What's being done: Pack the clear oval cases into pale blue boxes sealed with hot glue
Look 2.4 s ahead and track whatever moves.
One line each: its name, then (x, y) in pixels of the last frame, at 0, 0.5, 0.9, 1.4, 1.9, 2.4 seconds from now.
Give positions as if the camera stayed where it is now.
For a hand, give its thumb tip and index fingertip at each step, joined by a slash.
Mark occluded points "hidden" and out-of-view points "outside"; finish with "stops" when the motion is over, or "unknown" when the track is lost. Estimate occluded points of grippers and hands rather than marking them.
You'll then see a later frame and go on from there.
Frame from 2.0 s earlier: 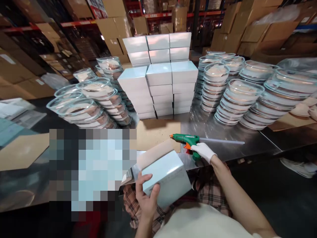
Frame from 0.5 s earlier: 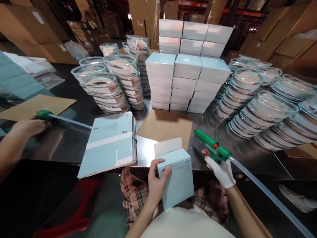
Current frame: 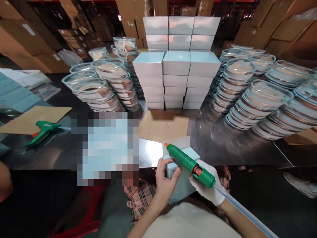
green hot glue gun: (191, 167) (194, 145) (196, 133) stops
pale blue box: (182, 173) (177, 174) (173, 174) (177, 177) stops
left hand: (178, 166)/(174, 163) (170, 167)/(166, 164) (163, 167)/(159, 163) (167, 168)/(163, 165) (169, 166)/(162, 160) (163, 160)/(159, 161)

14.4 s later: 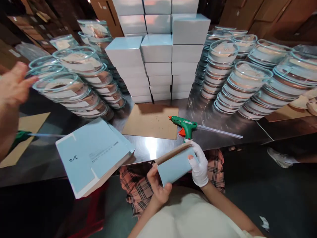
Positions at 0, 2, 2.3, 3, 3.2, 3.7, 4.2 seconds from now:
green hot glue gun: (185, 126) (186, 153) (195, 145) (185, 122) stops
pale blue box: (176, 165) (172, 168) (172, 164) (169, 167) (173, 168) (174, 173) (165, 169)
left hand: (167, 183)/(158, 166) (166, 161)/(162, 156) (163, 162)/(160, 157) (156, 164)/(154, 159) (161, 165)/(157, 159) (159, 164)/(158, 159) (143, 157)/(142, 156)
right hand: (188, 153)/(189, 143) (187, 162)/(190, 158) (194, 157)/(196, 156) (187, 125)/(190, 129) (181, 136)/(180, 134) (183, 162)/(174, 154) (195, 175)/(189, 167)

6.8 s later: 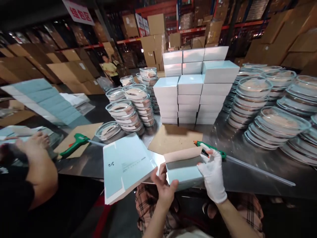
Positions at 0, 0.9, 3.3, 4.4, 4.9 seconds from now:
green hot glue gun: (212, 150) (212, 150) (225, 180) (211, 157) (211, 157)
pale blue box: (184, 171) (186, 174) (192, 198) (192, 204) (180, 189)
right hand: (198, 160)/(204, 147) (238, 163)/(235, 161) (223, 193)/(220, 194) (205, 198)/(195, 178) (196, 212)/(198, 200)

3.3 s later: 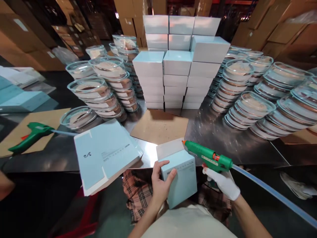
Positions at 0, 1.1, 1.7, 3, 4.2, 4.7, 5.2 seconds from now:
green hot glue gun: (208, 157) (197, 138) stops
pale blue box: (178, 176) (178, 181) (167, 170) (181, 47) stops
pale blue box: (106, 155) (106, 155) (106, 155) (108, 148) (170, 194) (156, 180) (178, 170)
left hand: (173, 168)/(168, 164) (164, 165)/(159, 157) (145, 150)/(144, 151) (121, 169)/(113, 165) (168, 211)/(167, 172) (156, 190)/(151, 175) (159, 184)/(162, 173)
right hand: (205, 168)/(203, 168) (191, 174)/(181, 158) (182, 186)/(184, 176) (175, 153)/(169, 144) (190, 201)/(175, 191) (199, 189)/(192, 168) (193, 173)/(190, 164)

